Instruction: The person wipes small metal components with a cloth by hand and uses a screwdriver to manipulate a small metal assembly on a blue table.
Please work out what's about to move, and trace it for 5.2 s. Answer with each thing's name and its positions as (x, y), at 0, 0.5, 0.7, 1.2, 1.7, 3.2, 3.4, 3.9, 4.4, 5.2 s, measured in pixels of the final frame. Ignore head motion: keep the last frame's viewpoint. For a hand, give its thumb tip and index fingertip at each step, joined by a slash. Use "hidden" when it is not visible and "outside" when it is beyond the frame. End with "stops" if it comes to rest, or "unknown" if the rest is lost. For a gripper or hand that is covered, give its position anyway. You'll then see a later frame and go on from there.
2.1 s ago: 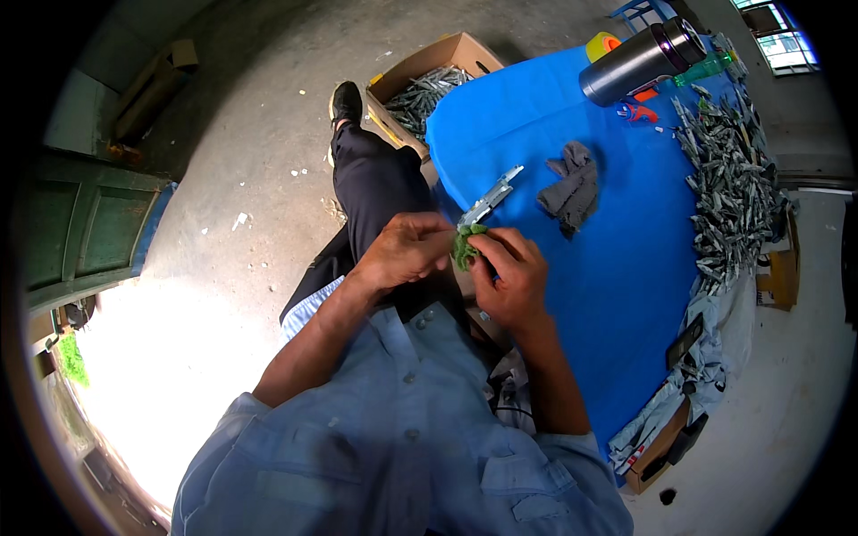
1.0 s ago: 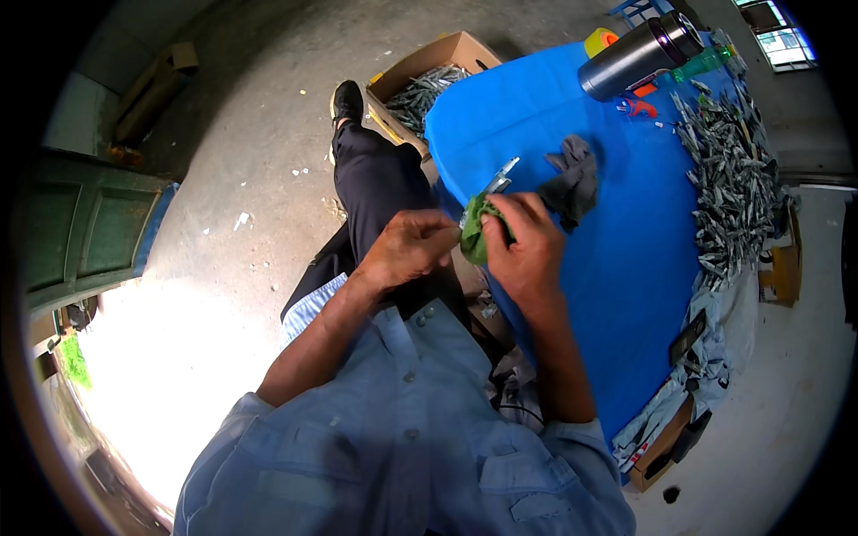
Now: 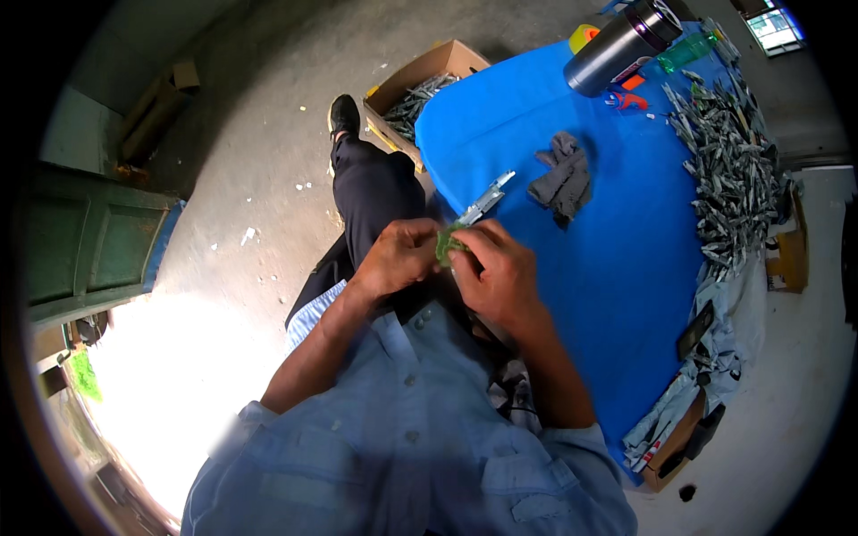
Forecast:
small silver metal assembly: (481, 204) (479, 162) (476, 171) (468, 173) (316, 123) (436, 182) (472, 203) (524, 247) (498, 266) (479, 267)
green cloth: (448, 245) (506, 244) (503, 243) (500, 241) (509, 245) (575, 244) stops
left hand: (446, 240)/(449, 248) (446, 196)/(442, 205) (439, 190)/(432, 195) (437, 194)/(432, 200) (298, 160)/(305, 166) (386, 210)/(395, 210) (421, 227)/(430, 226) (472, 284)/(469, 274) (472, 289)/(471, 265) (461, 288)/(465, 258)
right hand: (457, 250)/(455, 233) (524, 230)/(530, 217) (522, 229)/(529, 215) (515, 232)/(524, 219) (531, 232)/(535, 218) (604, 243)/(610, 228) (621, 254)/(633, 232) (513, 260)/(513, 233) (486, 282)/(486, 250) (473, 284)/(482, 248)

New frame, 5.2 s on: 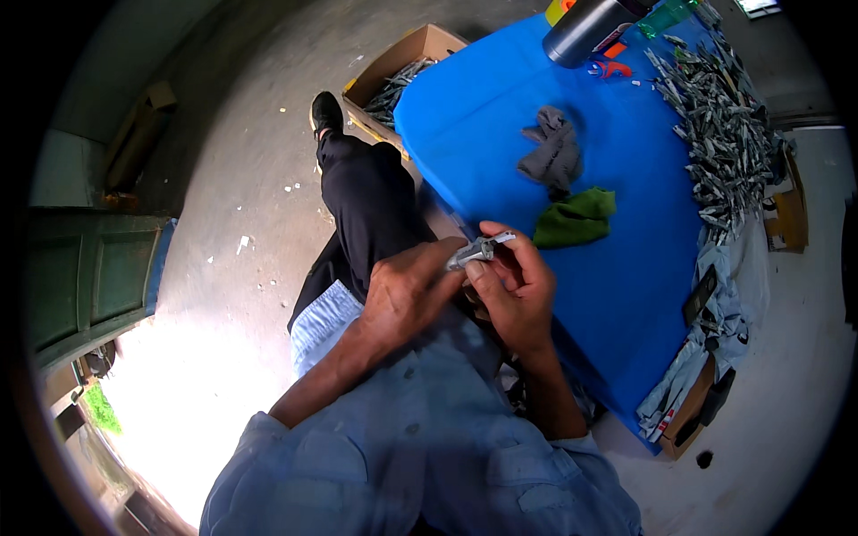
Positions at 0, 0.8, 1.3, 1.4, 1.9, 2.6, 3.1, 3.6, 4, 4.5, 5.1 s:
small silver metal assembly: (475, 252) (456, 262) (456, 263) (457, 263) (448, 254) (456, 257) (457, 254) (454, 256) stops
left hand: (459, 274)/(459, 244) (457, 280)/(457, 248) (454, 280)/(451, 251) (454, 280)/(452, 252) (442, 272)/(441, 247) (432, 277)/(438, 249) stops
right hand: (470, 269)/(476, 232) (462, 276)/(467, 257) (473, 267)/(473, 259) (473, 265)/(475, 257) (474, 258)/(474, 250) (463, 266)/(468, 257) (464, 260)/(466, 254) (462, 259)/(461, 253) (463, 256)/(460, 248) (468, 258)/(468, 248) (458, 260)/(458, 247)

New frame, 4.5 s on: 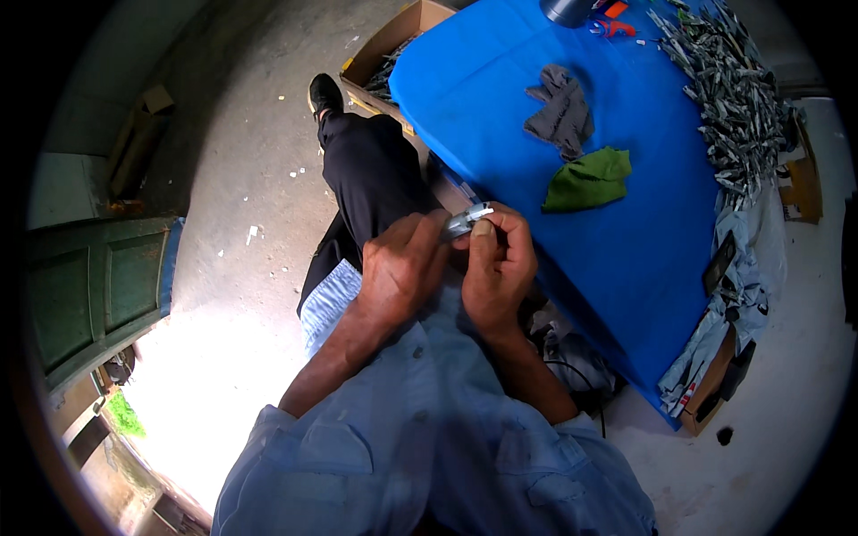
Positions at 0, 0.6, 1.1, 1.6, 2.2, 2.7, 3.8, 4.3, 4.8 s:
small silver metal assembly: (463, 222) (457, 225) (455, 220) (445, 221) (444, 225) (442, 229) (403, 209) (329, 214) (249, 239)
left hand: (440, 241)/(443, 215) (440, 244)/(441, 221) (441, 240)/(440, 217) (440, 237)/(438, 216) (442, 241)/(439, 219) (444, 241)/(447, 222) (418, 225)/(410, 215) (344, 229)/(340, 222) (264, 243)/(265, 238)
right hand: (477, 225)/(476, 215) (467, 228)/(466, 215) (470, 220)/(471, 211) (470, 216)/(465, 210) (467, 219)/(461, 209) (465, 228)/(458, 212) (459, 222)/(456, 215) (378, 209)/(372, 193) (312, 226)/(314, 220)

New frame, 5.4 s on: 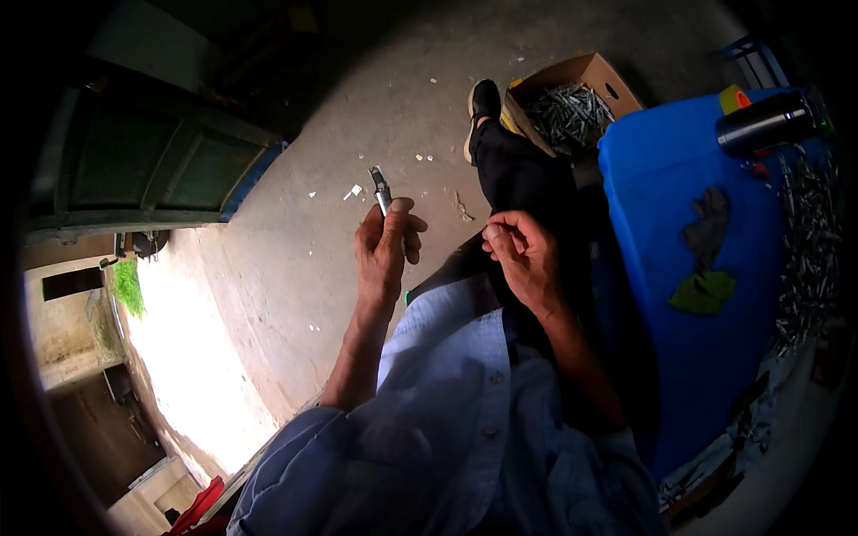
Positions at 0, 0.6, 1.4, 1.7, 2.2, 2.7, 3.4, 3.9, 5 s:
small silver metal assembly: (383, 194) (482, 225) (563, 265) (569, 262) (593, 263) (628, 272) (650, 211) (659, 208) (610, 263)
red and blue screwdriver: (757, 169) (757, 169) (757, 169) (757, 169) (757, 169) (757, 169) (750, 168) (751, 186) (639, 325)
left hand: (401, 202)/(416, 210) (475, 234)/(504, 262) (563, 287)/(562, 289) (561, 276)/(563, 290) (590, 286)/(586, 294) (621, 290)/(617, 283) (651, 224)/(643, 208) (657, 220)/(652, 208) (603, 277)/(612, 252)
right hand: (489, 231)/(487, 225) (506, 240)/(490, 225) (562, 279)/(565, 248) (566, 279)/(569, 249) (583, 278)/(578, 258) (631, 296)/(623, 280) (746, 172)/(745, 192) (748, 174)/(746, 184) (612, 336)/(616, 305)

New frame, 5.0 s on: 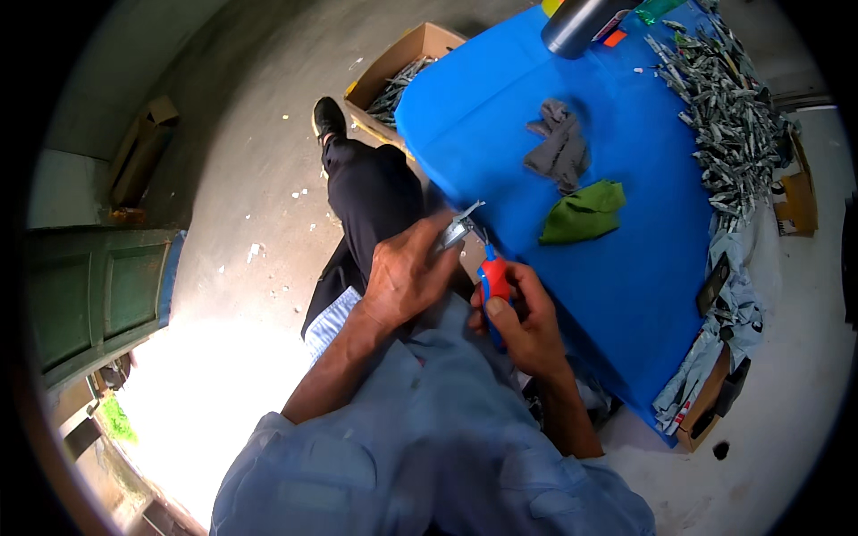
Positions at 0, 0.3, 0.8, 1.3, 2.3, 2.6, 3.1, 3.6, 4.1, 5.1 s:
small silver metal assembly: (456, 229) (421, 259) (426, 264) stops
red and blue screwdriver: (493, 285) (447, 312) (442, 310) (444, 310) (447, 315) (446, 313) (445, 313) (453, 313) (468, 282) (523, 252)
left hand: (455, 246)/(451, 218) (427, 278)/(414, 254) (429, 282)/(417, 259) (428, 282)/(420, 259) (420, 280)/(420, 258) (422, 279)/(423, 259) (421, 281)/(422, 262) (421, 277)/(424, 263) (419, 277)/(418, 259) (420, 281)/(416, 258)
right hand: (487, 302)/(484, 267) (448, 316)/(438, 297) (446, 312)/(435, 302) (450, 305)/(434, 303) (451, 316)/(432, 305) (450, 313)/(431, 304) (450, 311)/(431, 309) (458, 313)/(440, 304) (473, 272)/(464, 253) (523, 272)/(538, 236)

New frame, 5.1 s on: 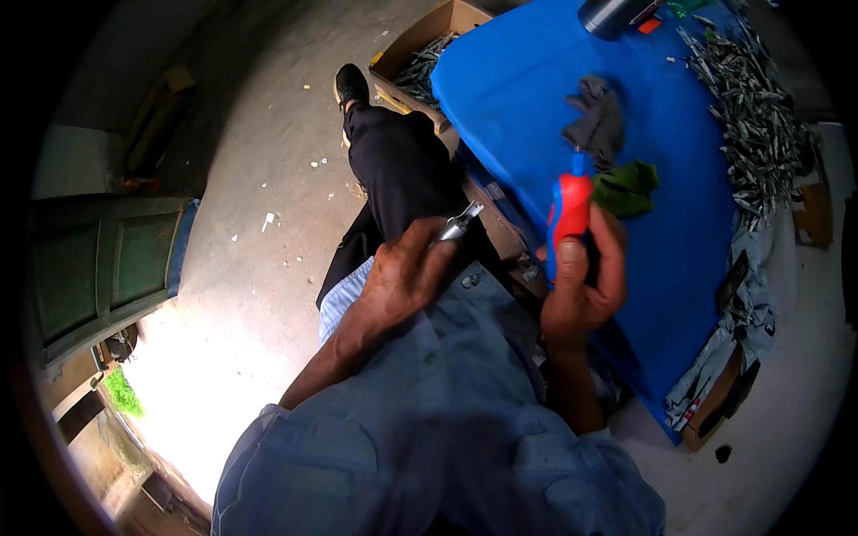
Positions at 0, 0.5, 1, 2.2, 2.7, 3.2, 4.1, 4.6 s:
small silver metal assembly: (457, 225) (452, 226) (441, 234) (424, 204) (431, 183) (489, 132) (488, 80) (328, 148)
red and blue screwdriver: (571, 214) (473, 225) (468, 232) (548, 221) (561, 212) (617, 146) (612, 128) (616, 130)
left hand: (448, 248)/(445, 225) (453, 247)/(446, 226) (448, 245)/(441, 229) (409, 211)/(434, 211) (432, 202)/(432, 190) (502, 153)/(484, 139) (498, 88)/(481, 95) (334, 157)/(331, 156)
right hand: (560, 242)/(577, 206) (481, 253)/(490, 219) (475, 257)/(487, 224) (556, 227)/(555, 205) (590, 209)/(557, 192) (638, 140)/(600, 121) (630, 123)/(606, 106) (636, 125)/(613, 107)

